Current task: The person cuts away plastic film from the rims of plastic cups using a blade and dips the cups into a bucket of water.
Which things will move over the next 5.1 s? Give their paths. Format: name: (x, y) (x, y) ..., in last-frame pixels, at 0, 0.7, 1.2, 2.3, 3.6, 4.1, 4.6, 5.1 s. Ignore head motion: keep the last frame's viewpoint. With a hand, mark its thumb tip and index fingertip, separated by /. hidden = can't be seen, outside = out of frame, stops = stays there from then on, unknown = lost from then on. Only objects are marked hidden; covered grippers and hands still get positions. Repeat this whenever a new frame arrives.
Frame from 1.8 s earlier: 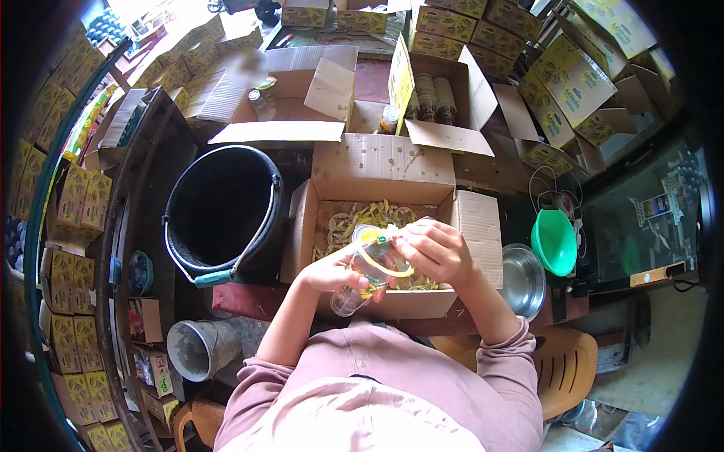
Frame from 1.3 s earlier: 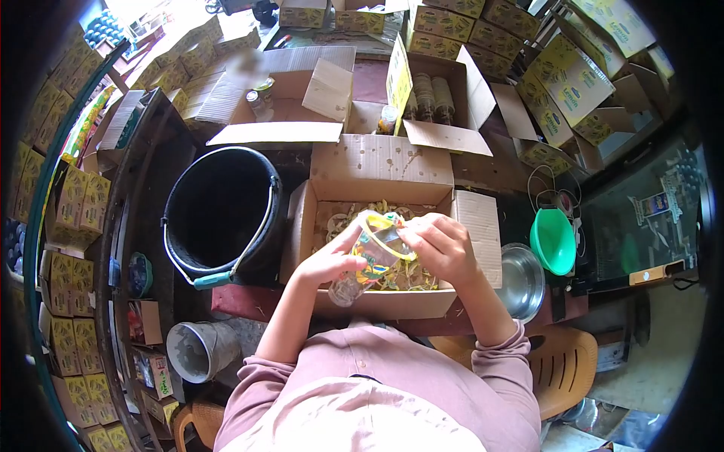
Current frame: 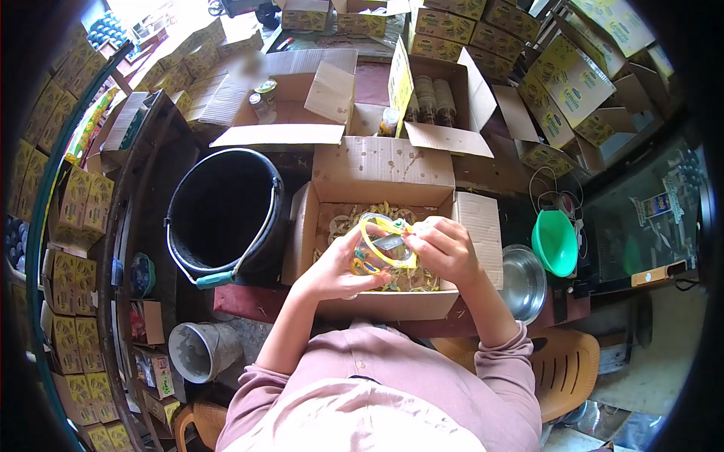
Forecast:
clear plastic cup with yellow rim: (378, 246) (369, 265) (374, 247) (367, 264) (372, 261) (371, 254) (363, 263) (368, 272)
metal blade: (393, 241) (389, 243) (392, 237) (388, 237) (434, 235) (424, 234) (408, 244) (391, 246)
left hand: (391, 279)/(388, 236) (377, 280)/(393, 242) (377, 277)/(384, 237) (374, 277)/(387, 233) (376, 291)/(377, 229) (376, 288)/(372, 222) (369, 303)/(373, 239) (364, 322)/(378, 242)
right hand: (413, 247)/(410, 239) (413, 240)/(411, 230) (416, 237)/(412, 220) (410, 235)/(406, 217) (450, 234)/(449, 233) (442, 237)/(441, 235) (433, 244)/(429, 241) (413, 250)/(410, 246)

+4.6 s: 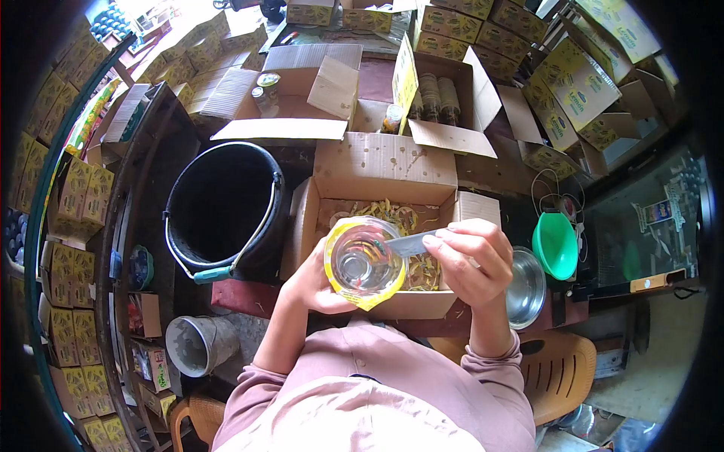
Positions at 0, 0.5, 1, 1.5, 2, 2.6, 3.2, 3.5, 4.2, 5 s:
clear plastic cup with yellow rim: (364, 262) (369, 272) (371, 270) (367, 272) (362, 277) (363, 281) (361, 277) (362, 267) (374, 237) (379, 239)
metal blade: (411, 244) (393, 246) (388, 249) (382, 253) (380, 258) (391, 260) (386, 255) (388, 247) (395, 231) (426, 212)
left hand: (369, 303)/(375, 237) (364, 322)/(380, 242) (373, 318)/(385, 241) (373, 308)/(388, 243) (365, 303)/(394, 245) (368, 310)/(402, 256) (358, 295)/(404, 257) (363, 286)/(394, 236) (389, 260)/(380, 218) (399, 269)/(393, 220)
right hand: (436, 245)/(432, 242) (415, 250)/(413, 246) (412, 253)/(407, 245) (407, 260)/(400, 248) (402, 262)/(396, 251) (409, 256)/(406, 230) (404, 244)/(402, 215) (405, 238)/(407, 209) (420, 225)/(412, 196) (443, 213)/(442, 201)

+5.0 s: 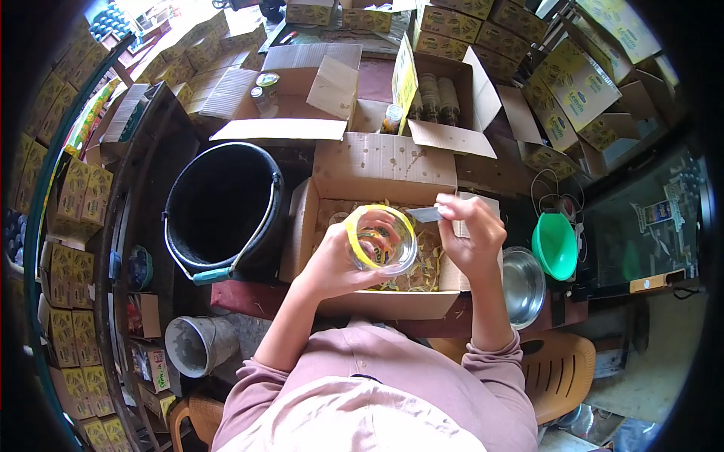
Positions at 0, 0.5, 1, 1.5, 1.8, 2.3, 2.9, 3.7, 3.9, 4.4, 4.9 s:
clear plastic cup with yellow rim: (379, 241) (374, 264) (369, 264) (370, 259) (369, 263) (367, 268) (370, 269) (367, 272) (364, 268) (371, 241) (365, 241)
metal blade: (427, 214) (425, 243) (453, 221) (433, 202) (393, 232) (393, 243) (386, 250) (387, 256) (422, 234) (438, 206) hidden
left hand: (399, 270)/(393, 221) (390, 289)/(392, 237) (385, 292)/(381, 235) (378, 293)/(372, 231) (363, 298)/(373, 224) (349, 297)/(383, 234) (354, 292)/(391, 238) (341, 285)/(394, 254) (332, 284)/(388, 253) (375, 278)/(369, 202) (371, 280)/(361, 203)
right hand: (443, 214)/(442, 203) (447, 237)/(447, 236) (446, 233)/(452, 227) (426, 206)/(426, 198) (416, 233)/(409, 228) (413, 244)/(410, 238) (409, 252)/(403, 242) (407, 258)/(404, 250) (432, 230)/(434, 227) (439, 214)/(438, 198) (415, 256)/(413, 234)

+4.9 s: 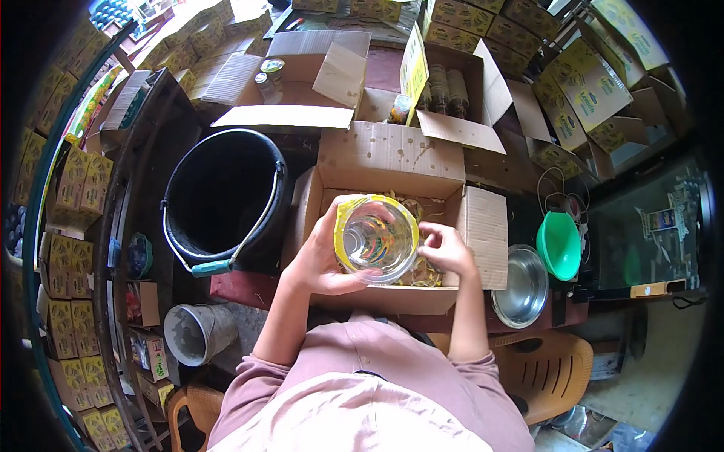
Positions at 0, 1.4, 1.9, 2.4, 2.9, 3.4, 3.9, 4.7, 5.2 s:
clear plastic cup with yellow rim: (374, 238) (342, 240) (364, 246) (354, 243) (330, 247) (345, 254) (342, 262) (282, 282) (308, 271)
metal blade: hidden (440, 243) (419, 250) (413, 252) (391, 264) (414, 265) (417, 275) (391, 282) (429, 287)
left hand: (379, 279)/(371, 197) (303, 234)/(368, 189) (353, 229)/(385, 210) (353, 221)/(375, 213) (333, 225)/(353, 216) (337, 225)/(371, 216) (342, 243)/(365, 223) (280, 272)/(292, 239) (314, 260)/(319, 229)
right hand: (420, 251)/(419, 229) (437, 255)/(417, 198) (418, 256)/(405, 214) (411, 260)/(402, 218) (386, 270)/(385, 231) (411, 270)/(403, 226) (419, 285)/(410, 226) (395, 287)/(369, 286) (434, 293)/(408, 287)

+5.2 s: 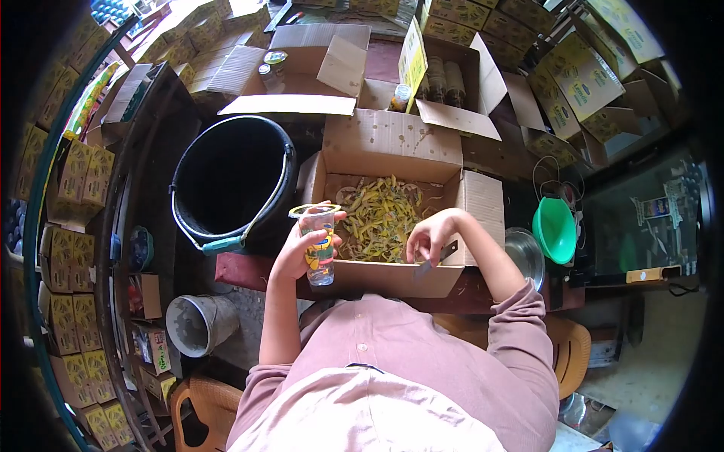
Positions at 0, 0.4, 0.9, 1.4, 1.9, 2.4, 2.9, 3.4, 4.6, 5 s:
clear plastic cup with yellow rim: (318, 244) (340, 217) (360, 207) (368, 211) (379, 216) (371, 207) (376, 214) (380, 228) (379, 216) (380, 213)
metal blade: (431, 262) (430, 174) (406, 211) (415, 192) (418, 190) (418, 194) (420, 198) (417, 198) (423, 197) (429, 205)
left hand: (325, 233)/(328, 205) (353, 227)/(342, 186) (387, 234)/(355, 180) (392, 235)/(367, 183) (396, 250)/(387, 191) (395, 240)/(368, 180) (398, 247)/(377, 191) (396, 261)/(384, 208) (386, 247)/(375, 192) (390, 247)/(379, 185)
right hand: (437, 268)/(411, 264) (428, 184)/(432, 178) (400, 221)/(412, 220) (409, 205)/(418, 201) (414, 202)/(422, 195) (414, 205)/(422, 199) (421, 212)/(427, 206) (420, 211)/(422, 200) (421, 215)/(430, 206) (422, 220)/(434, 220)

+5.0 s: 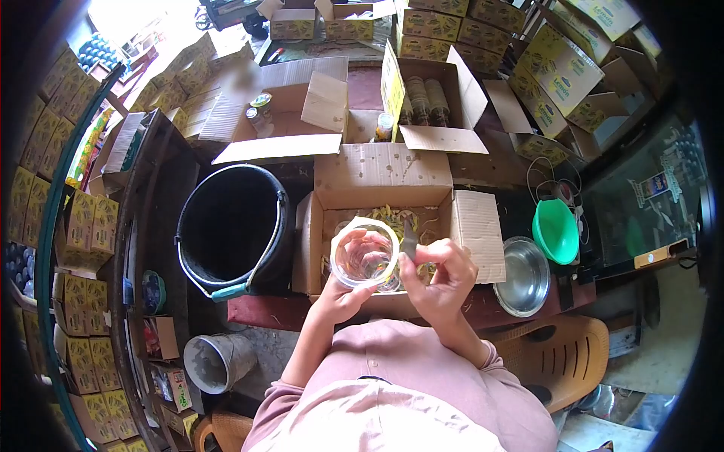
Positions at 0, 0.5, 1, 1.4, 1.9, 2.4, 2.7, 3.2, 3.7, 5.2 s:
clear plastic cup with yellow rim: (365, 254) (366, 258) (365, 263) (362, 259) (367, 265) (368, 276) (364, 267) (365, 251) (370, 258) (363, 256)
metal blade: (408, 243) (404, 242) (397, 241) (403, 250) (401, 245) (394, 248) (395, 242) (402, 240) (401, 237) (417, 235)
left hand: (379, 285)/(361, 228) (377, 285)/(362, 235) (377, 290)/(361, 238) (385, 289)/(362, 232) (388, 295)/(370, 241) (377, 312)/(376, 249) (387, 306)/(371, 240) (385, 274)/(362, 229) (383, 281)/(365, 234) (371, 283)/(357, 233)

